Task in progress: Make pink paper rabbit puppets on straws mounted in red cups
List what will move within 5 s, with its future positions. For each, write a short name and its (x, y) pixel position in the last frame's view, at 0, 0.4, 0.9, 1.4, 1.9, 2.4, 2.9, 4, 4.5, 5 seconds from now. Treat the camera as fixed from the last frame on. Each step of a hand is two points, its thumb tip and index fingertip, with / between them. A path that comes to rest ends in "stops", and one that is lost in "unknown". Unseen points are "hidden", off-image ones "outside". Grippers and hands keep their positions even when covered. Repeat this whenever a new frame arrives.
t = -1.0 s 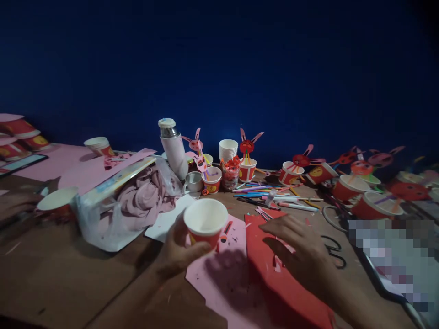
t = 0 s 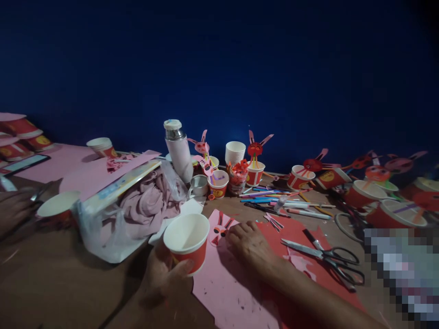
red paper cup: (187, 243) (228, 247) (244, 253) stops
bunch of pink, purple and blue straws: hidden hidden hidden hidden hidden hidden hidden (248, 209) (255, 208) (256, 194)
pink paper rabbit face cutout: (220, 229) (230, 221) stops
left hand: (193, 253)/(192, 223) (234, 262)/(218, 226) (239, 274)/(232, 222) (243, 264)/(237, 228) (217, 236)/(222, 226) (223, 249)/(224, 230) (223, 248)/(227, 235) (206, 204)/(215, 204) (251, 218)/(250, 232) (248, 199)/(250, 207)
right hand: (233, 244)/(229, 244) (253, 274)/(253, 276) (278, 245)/(270, 253) (277, 238)/(270, 245) (284, 183)/(278, 186) (273, 188)/(269, 190) (271, 192)/(271, 191) (278, 207)/(279, 214) (270, 205)/(268, 204) (277, 184)/(271, 191)

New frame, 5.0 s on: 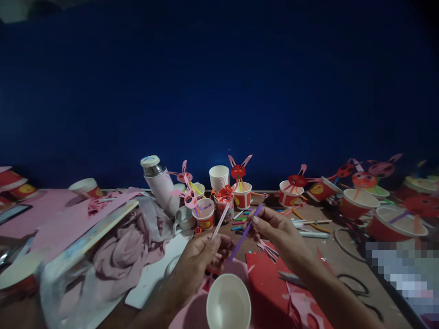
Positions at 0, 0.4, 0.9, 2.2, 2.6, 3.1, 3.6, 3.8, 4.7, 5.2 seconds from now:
bunch of pink, purple and blue straws: (233, 228) (232, 237) (222, 237) (222, 241) (221, 241) (214, 233) stops
small clear glue bottle: (272, 228) (272, 228) (272, 228) (272, 228) (272, 228) (272, 228) (271, 226) (271, 226) (247, 230) (239, 233)
left hand: (224, 236)/(231, 243) (235, 237)/(243, 239) (228, 236)/(236, 237) (231, 234)/(235, 232) (229, 234)/(232, 228) (221, 230)/(224, 233) stops
right hand: (250, 217)/(247, 224) (241, 222)/(237, 226) (227, 218)/(233, 222) (225, 224)/(229, 227) (221, 227)/(226, 229) (278, 200)/(274, 202) (282, 228)/(274, 224) (276, 233)/(273, 228) (250, 235)/(250, 233) (272, 216)/(268, 217)

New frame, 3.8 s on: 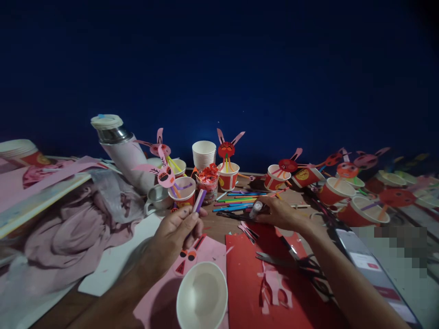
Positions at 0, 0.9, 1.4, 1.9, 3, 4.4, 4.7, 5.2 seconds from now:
bunch of pink, purple and blue straws: (195, 213) (195, 214) (194, 215) (194, 215) (184, 228) (189, 235) (188, 237) (204, 260)
small clear glue bottle: (256, 210) (230, 214) (222, 217) stops
left hand: (201, 213)/(204, 215) (200, 214)/(204, 216) (201, 215)/(204, 216) (200, 215)/(204, 217) (192, 210)/(195, 210) (198, 214)/(198, 215) (202, 217)/(205, 215) (217, 244)/(227, 240)
right hand: (259, 216)/(257, 212) (232, 217)/(232, 215) (258, 200)/(253, 201) (268, 206)/(265, 208) (207, 241)/(192, 244) (197, 253)/(182, 252) (213, 227)/(203, 222) (214, 221)/(204, 229)

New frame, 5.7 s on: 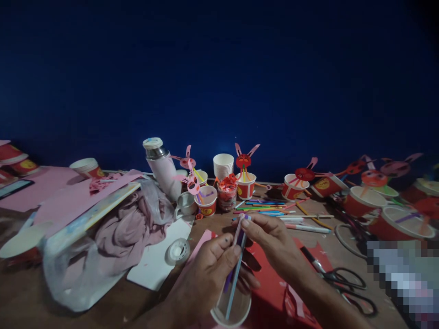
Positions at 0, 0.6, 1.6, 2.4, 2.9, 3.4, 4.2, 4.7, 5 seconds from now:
bunch of pink, purple and blue straws: (235, 258) (239, 258) (233, 258) (213, 249) (212, 249) (213, 248) (212, 249) (210, 249) (192, 240)
left hand: (246, 245)/(252, 251) (249, 250)/(252, 249) (244, 245)/(237, 268) (225, 226)/(227, 229) (222, 223)/(225, 228) (223, 224)/(226, 229) (224, 223)/(226, 227) (222, 224)/(225, 226) (204, 217)/(208, 219)
right hand: (242, 221)/(238, 235) (242, 221)/(237, 237) (237, 233)/(222, 240) (271, 212)/(268, 216) (292, 202)/(287, 204) (280, 211)/(278, 207) (281, 205)/(275, 204) (301, 226)/(295, 226) (300, 245)/(295, 251)

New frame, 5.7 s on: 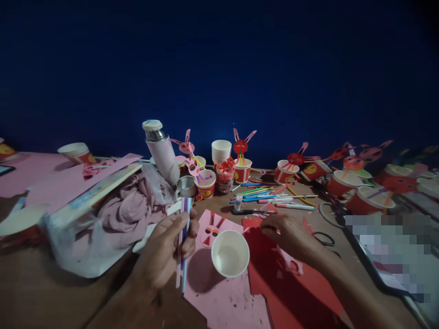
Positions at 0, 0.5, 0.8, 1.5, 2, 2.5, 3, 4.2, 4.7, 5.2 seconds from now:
red paper cup: (230, 254) (230, 254) (230, 254) (230, 254) (200, 228) (190, 215) stops
bunch of pink, purple and blue straws: (183, 239) (158, 231) (149, 230) (195, 241) (173, 229) (171, 213) (212, 239) hidden (238, 270) (241, 281)
roll of clear tape: hidden (175, 230) (175, 226) (245, 210) (274, 227) (267, 233) (257, 251) (261, 262) (262, 267) (261, 269)
left hand: (196, 214)/(196, 216) (163, 208)/(167, 208) (154, 206)/(158, 206) (200, 240)/(210, 248) (180, 229)/(188, 234) (176, 215)/(180, 219) (219, 242)/(220, 248) unknown
right hand: (266, 227)/(261, 233) (208, 218)/(203, 222) (189, 231)/(183, 230) (255, 212)/(252, 208) (276, 233)/(275, 233) (270, 240)/(266, 237) (266, 246)/(255, 246) (264, 260)/(253, 250) (266, 287)/(255, 247) (265, 277)/(256, 254)

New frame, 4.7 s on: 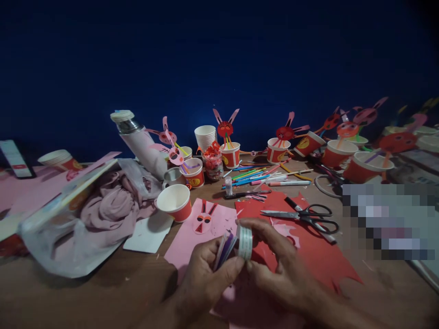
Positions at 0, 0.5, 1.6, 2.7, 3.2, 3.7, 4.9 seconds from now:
bunch of pink, purple and blue straws: (224, 250) (228, 261) (236, 269) (235, 269) (223, 256) (225, 252) (231, 243)
roll of clear tape: (244, 242) (243, 245) (245, 247) (243, 247) (238, 241) (237, 235) (247, 254)
left hand: (242, 258)/(241, 263) (246, 262)/(240, 274) (243, 268)/(248, 263) (243, 267)/(244, 263) (239, 256)/(238, 261) (239, 250)/(234, 265) (245, 249)/(242, 256)
right hand: (254, 263)/(240, 225) (251, 254)/(241, 232) (257, 271)/(241, 231) (257, 271)/(238, 230) (249, 259)/(241, 222) (252, 249)/(241, 249) (251, 244)/(250, 250)

